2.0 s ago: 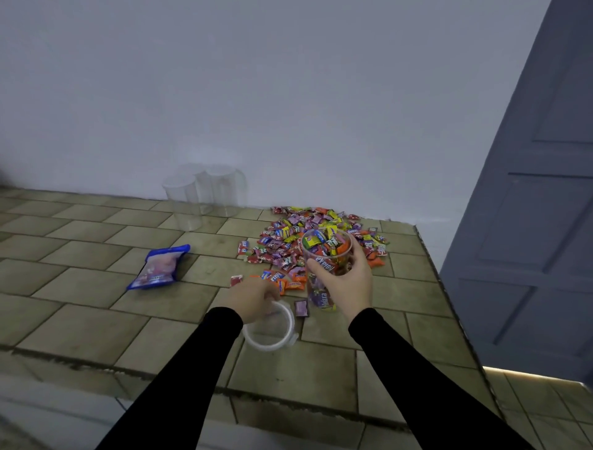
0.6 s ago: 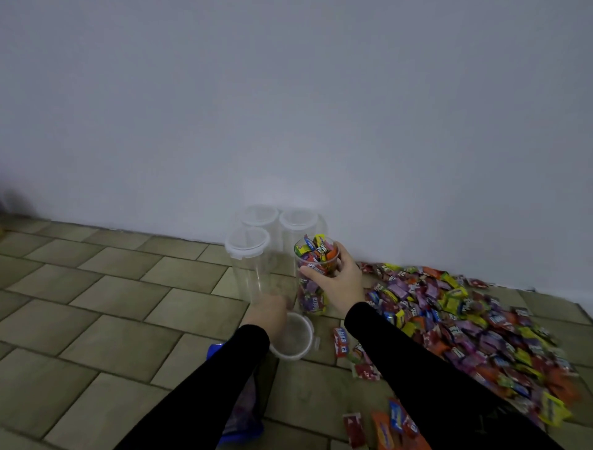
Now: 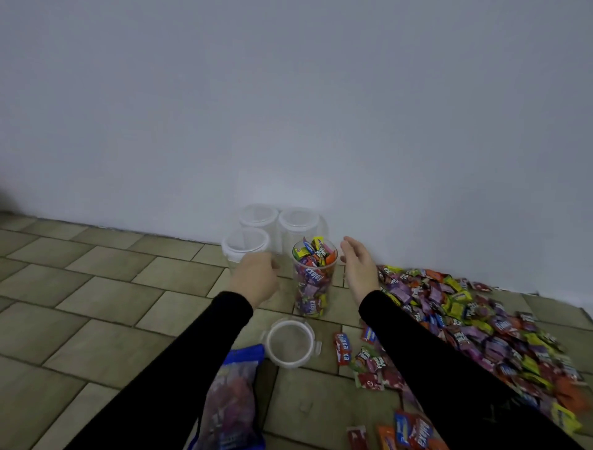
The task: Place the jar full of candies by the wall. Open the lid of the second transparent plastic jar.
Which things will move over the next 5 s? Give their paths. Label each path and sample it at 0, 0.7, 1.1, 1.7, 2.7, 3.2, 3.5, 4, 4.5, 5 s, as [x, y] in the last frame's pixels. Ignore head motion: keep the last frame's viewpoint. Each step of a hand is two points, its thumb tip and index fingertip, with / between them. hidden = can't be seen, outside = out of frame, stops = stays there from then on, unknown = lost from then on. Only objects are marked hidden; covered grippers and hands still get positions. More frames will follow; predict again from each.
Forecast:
transparent plastic jar: [300, 236] [306, 235] [315, 225] [437, 251] outside outside outside outside outside outside
round clear plastic lid: [299, 220] [304, 214] [316, 196] [439, 202] outside outside outside outside outside outside
left hand: [270, 268]/[273, 266] [319, 227]/[301, 201] [330, 208]/[314, 180] [471, 203]/[425, 187] outside outside unknown
right hand: [342, 243]/[343, 238] [312, 242]/[307, 226] [322, 229]/[320, 204] [415, 243]/[433, 203] outside outside unknown

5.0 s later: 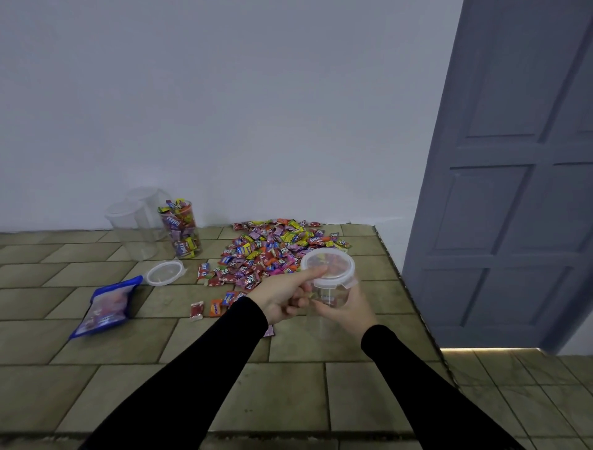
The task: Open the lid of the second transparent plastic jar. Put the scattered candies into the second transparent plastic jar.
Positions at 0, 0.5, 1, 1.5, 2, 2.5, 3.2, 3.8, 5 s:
round clear plastic lid: [327, 266] [330, 263] [327, 276] [327, 274] [326, 270] [302, 232] [281, 361] [283, 366] [283, 366]
left hand: [328, 271]/[308, 288] [331, 265]/[322, 279] [362, 237]/[335, 254] [364, 227]/[350, 249] [339, 290]/[335, 263] [310, 233]/[306, 221] [281, 333]/[287, 336] [283, 291]/[289, 291] [243, 303]/[230, 278]
right hand: [308, 306]/[330, 272] [310, 305]/[334, 272] [320, 316]/[319, 292] [316, 319]/[317, 290] [311, 319]/[317, 288] [308, 319]/[321, 275] [304, 320]/[322, 277] [339, 253]/[345, 230] [240, 288]/[251, 271]

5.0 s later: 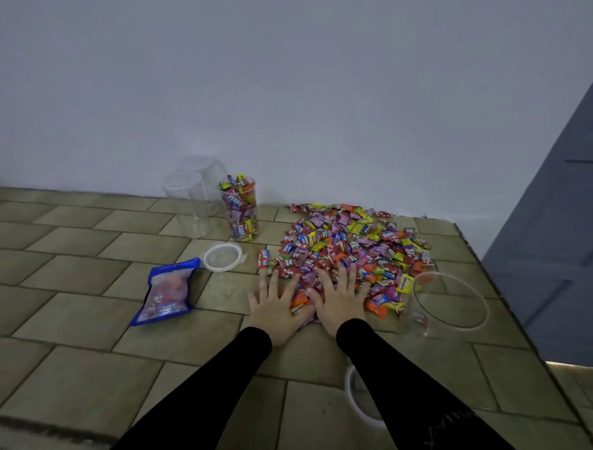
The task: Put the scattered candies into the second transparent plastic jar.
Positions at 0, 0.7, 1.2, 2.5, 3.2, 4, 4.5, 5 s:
handful of wrapped candies: hidden hidden [290, 264] [299, 241] [328, 214] [406, 229] [420, 243] [432, 255]
handful of wrapped candies: hidden hidden [343, 274] [348, 228] [376, 200] [451, 235] stops
left hand: [313, 304]/[296, 271] [310, 280]/[298, 257] [305, 269]/[299, 257] [306, 240]/[301, 224] [334, 214]/[320, 200] [411, 229]/[410, 207] [428, 243]/[439, 225] [462, 250]/[447, 252]
right hand: [309, 286]/[319, 266] [313, 282]/[327, 266] [315, 271]/[326, 261] [333, 219]/[345, 224] [364, 184]/[367, 193] [480, 205]/[457, 214] [488, 207]/[463, 215] [485, 206]/[464, 213]

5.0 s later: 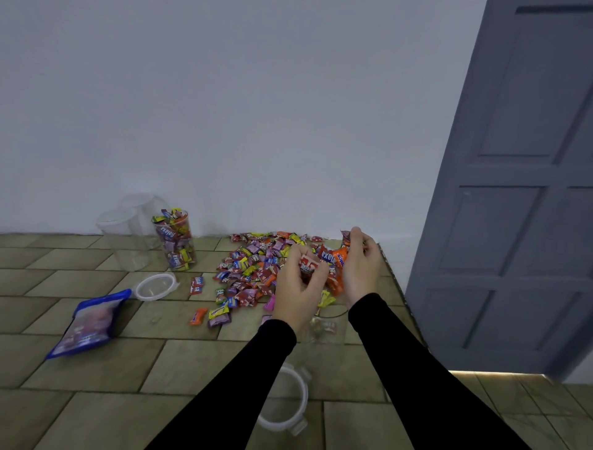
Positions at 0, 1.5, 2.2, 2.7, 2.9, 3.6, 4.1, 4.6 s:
handful of wrapped candies: [309, 267] [322, 356] [322, 356] [322, 356] hidden hidden hidden hidden
handful of wrapped candies: [341, 255] [336, 262] [323, 342] [323, 342] hidden hidden hidden hidden
left hand: [327, 260]/[318, 263] [290, 269]/[331, 284] [295, 269]/[333, 287] [287, 267]/[322, 281] [298, 283]/[299, 287] [301, 299]/[292, 286] [291, 286]/[289, 282] [293, 277]/[291, 271]
right hand: [353, 224]/[343, 231] [324, 241]/[326, 243] [320, 254]/[321, 264] [338, 235]/[332, 246] [343, 246]/[337, 255] [304, 295]/[306, 280] [300, 278]/[304, 268] [301, 266]/[308, 260]

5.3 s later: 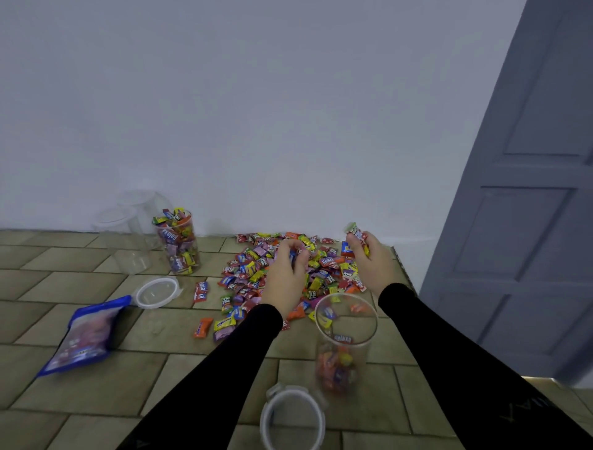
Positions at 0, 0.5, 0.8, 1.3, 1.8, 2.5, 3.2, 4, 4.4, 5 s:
handful of wrapped candies: [295, 255] [315, 256] [321, 267] [325, 279] [345, 321] [347, 370] hidden hidden hidden hidden
handful of wrapped candies: [355, 241] [365, 234] [369, 247] [370, 249] [371, 252] [360, 252] [351, 270] [343, 361] [343, 361] hidden
left hand: [305, 249]/[304, 247] [328, 245]/[323, 238] [336, 254]/[330, 247] [339, 271]/[334, 280] [349, 285]/[348, 293] [308, 281]/[360, 306] [313, 280]/[355, 305] [310, 282]/[352, 307] [310, 281]/[354, 306] [323, 335]/[314, 293]
right hand: [349, 233]/[352, 244] [368, 221]/[354, 233] [371, 234]/[355, 248] [374, 233]/[355, 241] [373, 235]/[354, 248] [362, 237]/[362, 240] [350, 269]/[347, 277] [350, 269]/[335, 277] [362, 257]/[349, 271] [339, 309]/[338, 305]

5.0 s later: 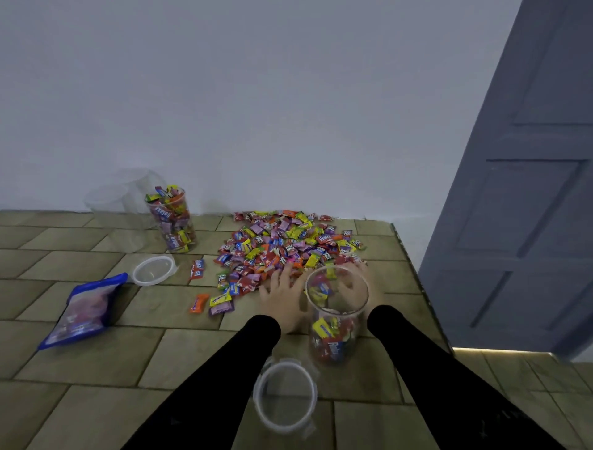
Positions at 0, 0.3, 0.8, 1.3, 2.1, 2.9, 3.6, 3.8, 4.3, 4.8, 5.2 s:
handful of wrapped candies: hidden hidden hidden [298, 255] [297, 240] [305, 214] [312, 249] [310, 256] [316, 259] [334, 334] [334, 334]
handful of wrapped candies: hidden hidden hidden [332, 253] [336, 239] [352, 218] [358, 240] [358, 241] [358, 241] [358, 242] [352, 249]
left hand: [315, 308]/[308, 268] [329, 289]/[318, 263] [315, 260]/[309, 252] [307, 257]/[307, 255] [303, 240]/[307, 232] [307, 213]/[311, 209] [319, 248]/[324, 248] [319, 249]/[326, 256] [334, 268]/[328, 241] [323, 261]/[331, 252] [303, 252]/[338, 266]
right hand: [330, 281]/[330, 280] [325, 276]/[333, 259] [323, 255]/[330, 248] [323, 250]/[334, 243] [327, 239]/[331, 241] [356, 190]/[355, 209] [366, 215]/[358, 231] [367, 215]/[358, 230] [366, 217]/[359, 234] [365, 217]/[357, 231] [355, 222]/[351, 233]

